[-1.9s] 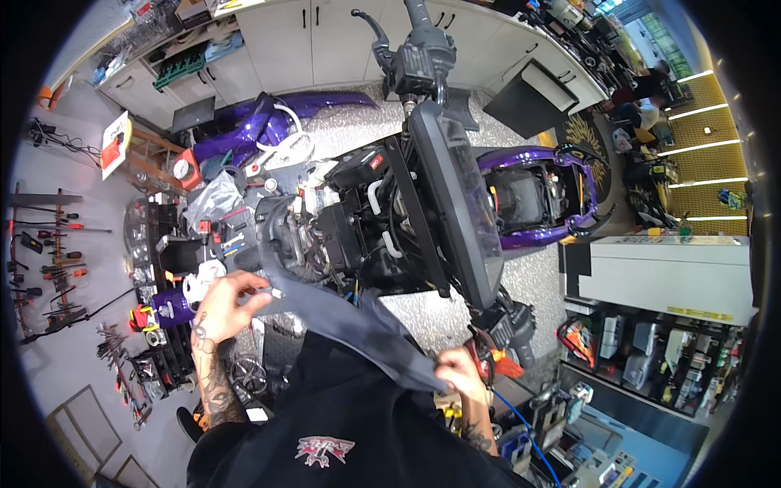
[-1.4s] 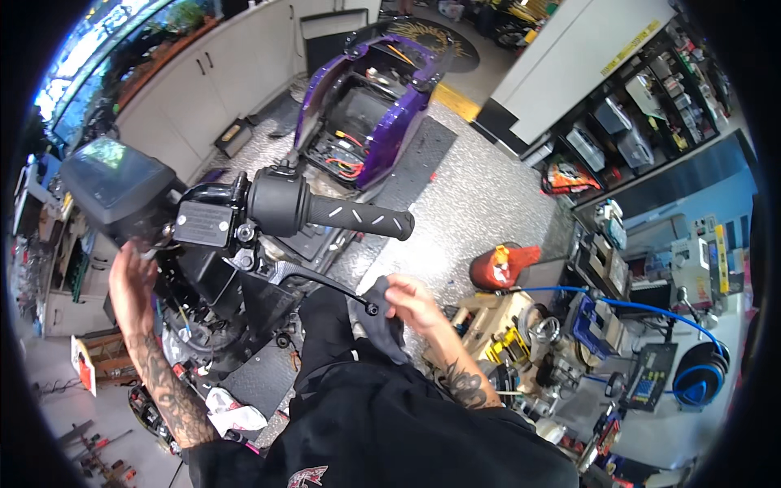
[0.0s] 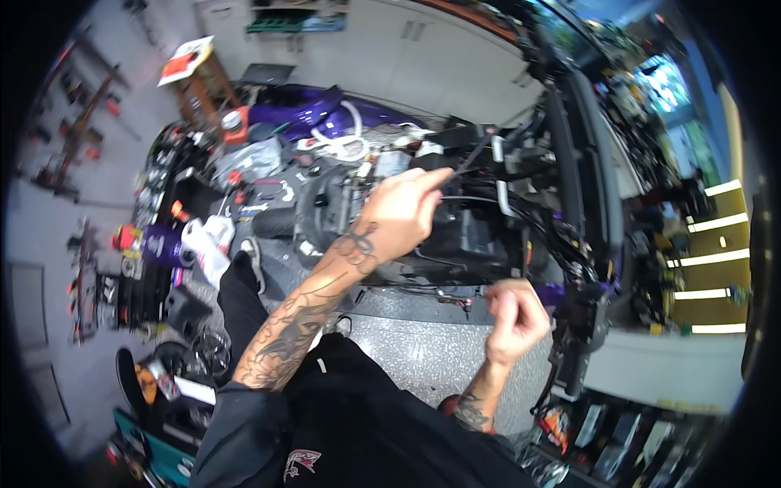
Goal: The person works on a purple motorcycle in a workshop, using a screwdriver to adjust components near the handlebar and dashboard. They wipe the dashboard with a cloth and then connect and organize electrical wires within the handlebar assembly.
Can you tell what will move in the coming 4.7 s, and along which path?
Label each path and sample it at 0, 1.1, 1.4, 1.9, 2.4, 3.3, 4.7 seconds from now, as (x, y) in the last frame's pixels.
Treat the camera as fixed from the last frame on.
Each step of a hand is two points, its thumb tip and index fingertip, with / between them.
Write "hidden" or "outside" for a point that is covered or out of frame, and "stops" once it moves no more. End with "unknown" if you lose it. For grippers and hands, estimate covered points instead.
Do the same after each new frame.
black cable with blue connectors: (469, 161) (462, 188) (448, 192) hidden hidden (441, 191) (495, 173)
left hand: (435, 193)/(447, 170) (460, 147)/(459, 123) (440, 141)/(440, 123) (422, 125)/(416, 107) (429, 119)/(423, 91) (451, 173)/(454, 159) (469, 170)/(475, 161)
right hand: (497, 293)/(495, 298) (459, 225)/(467, 215) (447, 219)/(455, 209) (431, 220)/(433, 210) (424, 218)/(425, 210) (430, 218)/(429, 211) (487, 248)/(494, 234)

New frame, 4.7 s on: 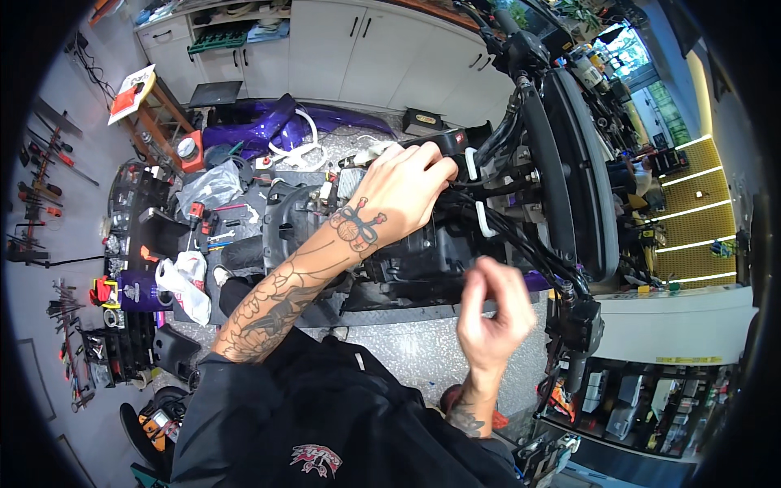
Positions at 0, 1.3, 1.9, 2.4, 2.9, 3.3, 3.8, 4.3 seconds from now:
black cable with blue connectors: (470, 185) (468, 187) (470, 212) (489, 207) (480, 216) (471, 223) (472, 228) (486, 217)
left hand: (441, 185)/(447, 174) (460, 189)/(476, 147) (461, 192)/(473, 148) (463, 183)/(471, 143) (463, 190)/(469, 146) (450, 192)/(465, 140) (436, 173)/(458, 131) (450, 180)/(467, 135)
right hand: (471, 272)/(477, 258) (469, 206)/(467, 192) (481, 229)/(486, 214) (501, 229)/(501, 208) (492, 231)/(495, 212) (487, 237)/(487, 224) (491, 236)/(489, 232) (496, 237)/(497, 219)

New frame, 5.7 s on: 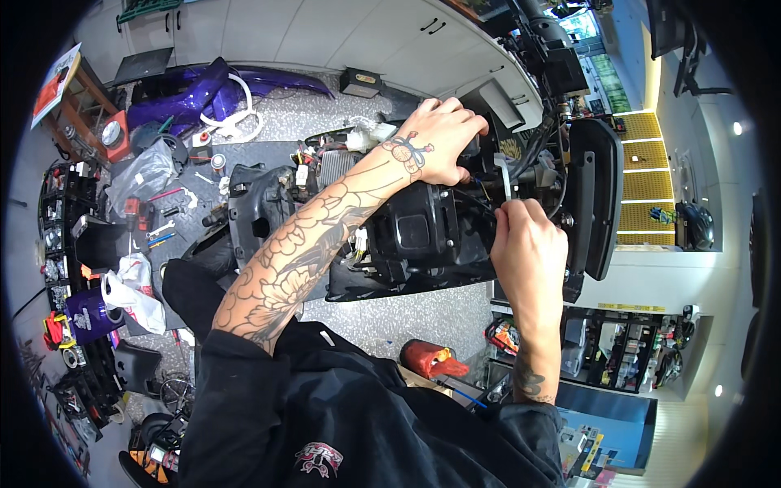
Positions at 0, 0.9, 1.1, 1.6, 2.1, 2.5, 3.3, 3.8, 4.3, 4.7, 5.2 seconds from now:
black cable with blue connectors: (488, 205) (499, 211) (503, 214) (496, 210) (476, 205) (477, 196) (496, 171) (501, 204) (497, 187) (500, 187) (485, 157)
left hand: (461, 174)/(479, 132) (447, 176)/(447, 164) (440, 171)/(444, 161) (444, 178)/(448, 164) (449, 178)/(453, 167) (458, 180)/(458, 169) (473, 175)/(466, 170) (451, 173)/(453, 164) (449, 180)/(453, 162) (463, 184)/(471, 164) (458, 173)/(465, 159)
right hand: (502, 212)/(507, 217) (511, 229)/(515, 205) (513, 224)/(522, 198) (512, 222)/(517, 215) (486, 217)/(491, 210) (487, 214)/(485, 202) (504, 191)/(497, 181) (514, 215)/(513, 199) (505, 205)/(504, 185) (510, 209)/(517, 183) (497, 199)/(504, 167)

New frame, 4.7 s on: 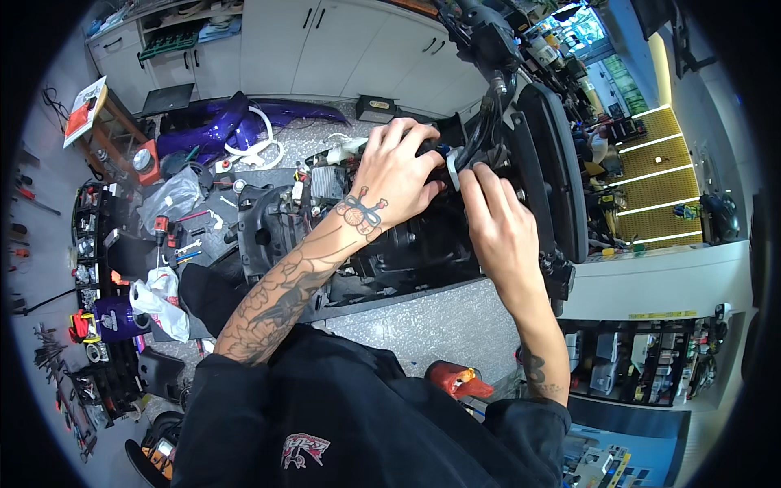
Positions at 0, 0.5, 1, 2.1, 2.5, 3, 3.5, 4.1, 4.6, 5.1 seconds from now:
black cable with blue connectors: (454, 177) (442, 153) (429, 168) (437, 175) (474, 142) (456, 141) (450, 145) (466, 158) (470, 158) (481, 169)
left hand: (431, 183)/(434, 163) (425, 173)/(430, 159) (416, 170)/(415, 165) (426, 167)/(418, 163) (466, 137)/(459, 127) (454, 141)/(432, 131) (448, 139)/(434, 127) (460, 149)/(453, 144) (476, 142)/(463, 139) (437, 151)/(443, 136)
right hand: (471, 199)/(469, 170) (457, 191)/(454, 157) (443, 295)/(449, 285) (397, 321)/(400, 311) (419, 300)/(421, 286) (408, 311)/(412, 298) (405, 315)/(409, 305) (396, 319)/(398, 309) (453, 183)/(465, 173) (471, 179)/(466, 178)

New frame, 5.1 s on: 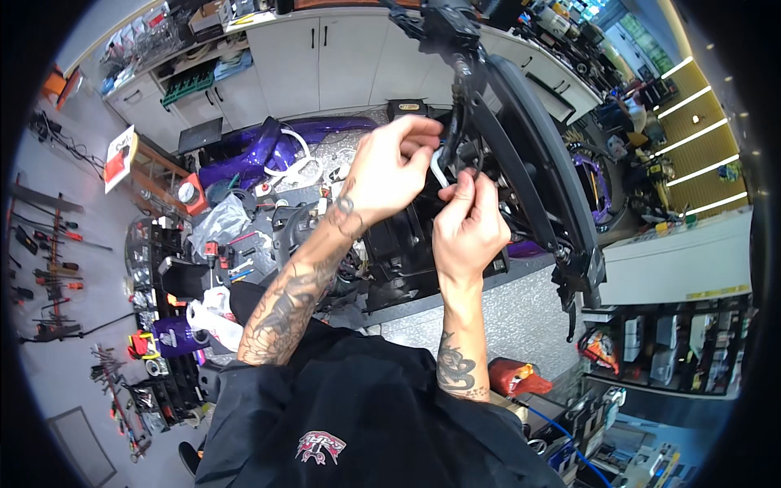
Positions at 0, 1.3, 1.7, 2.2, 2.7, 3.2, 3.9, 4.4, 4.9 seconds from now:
black cable with blue connectors: (476, 161) (510, 191) (511, 199) (508, 191) (488, 198) (468, 182) (475, 177) (453, 165) (460, 153)
left hand: (428, 152)/(434, 135) (437, 184)/(428, 178) (432, 182)/(429, 178) (438, 187)/(430, 182) (436, 181)/(433, 173) (421, 184)/(423, 175) (446, 137)/(429, 125) (436, 128)/(419, 126) (437, 132)/(424, 128)
right hand: (464, 174)/(461, 174) (479, 191)/(478, 183) (485, 198)/(487, 186) (474, 197)/(477, 186) (467, 200)/(469, 191) (459, 198)/(461, 188) (474, 209)/(478, 189) (464, 192)/(466, 175) (467, 185)/(475, 165)

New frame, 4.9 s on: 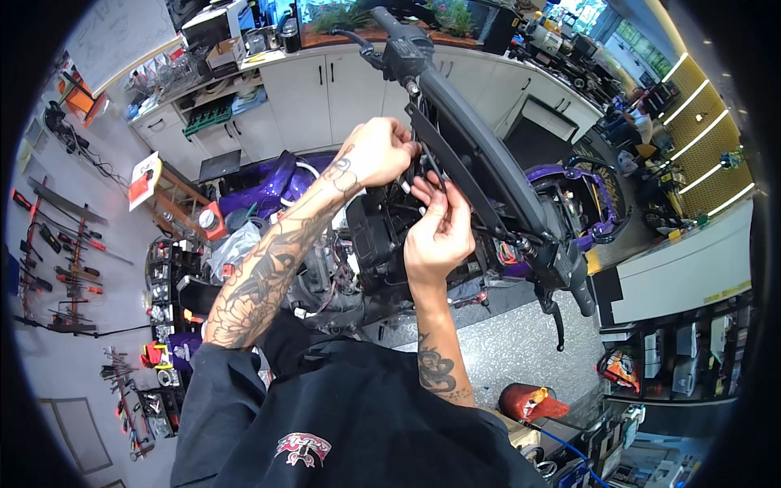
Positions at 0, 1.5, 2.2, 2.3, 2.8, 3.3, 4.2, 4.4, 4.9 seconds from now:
black cable with blue connectors: (431, 165) (447, 172) (439, 171) (442, 172) (444, 176) (439, 172) (428, 173) (423, 175) (421, 179)
left hand: (411, 149)/(401, 147) (419, 177)/(437, 167) (421, 177)/(429, 173) (421, 179)/(430, 177) (419, 178)/(432, 173) (419, 179)/(425, 172) (394, 167)/(385, 155) (397, 158)/(389, 153) (366, 168)/(366, 167)
right hand: (435, 191)/(442, 174) (452, 173)/(458, 171) (440, 167)/(445, 175) (443, 168)/(446, 186) (457, 167)/(451, 175) (449, 163)/(439, 167) (415, 180)/(431, 176) (410, 176)/(434, 169) (416, 186)/(428, 190)

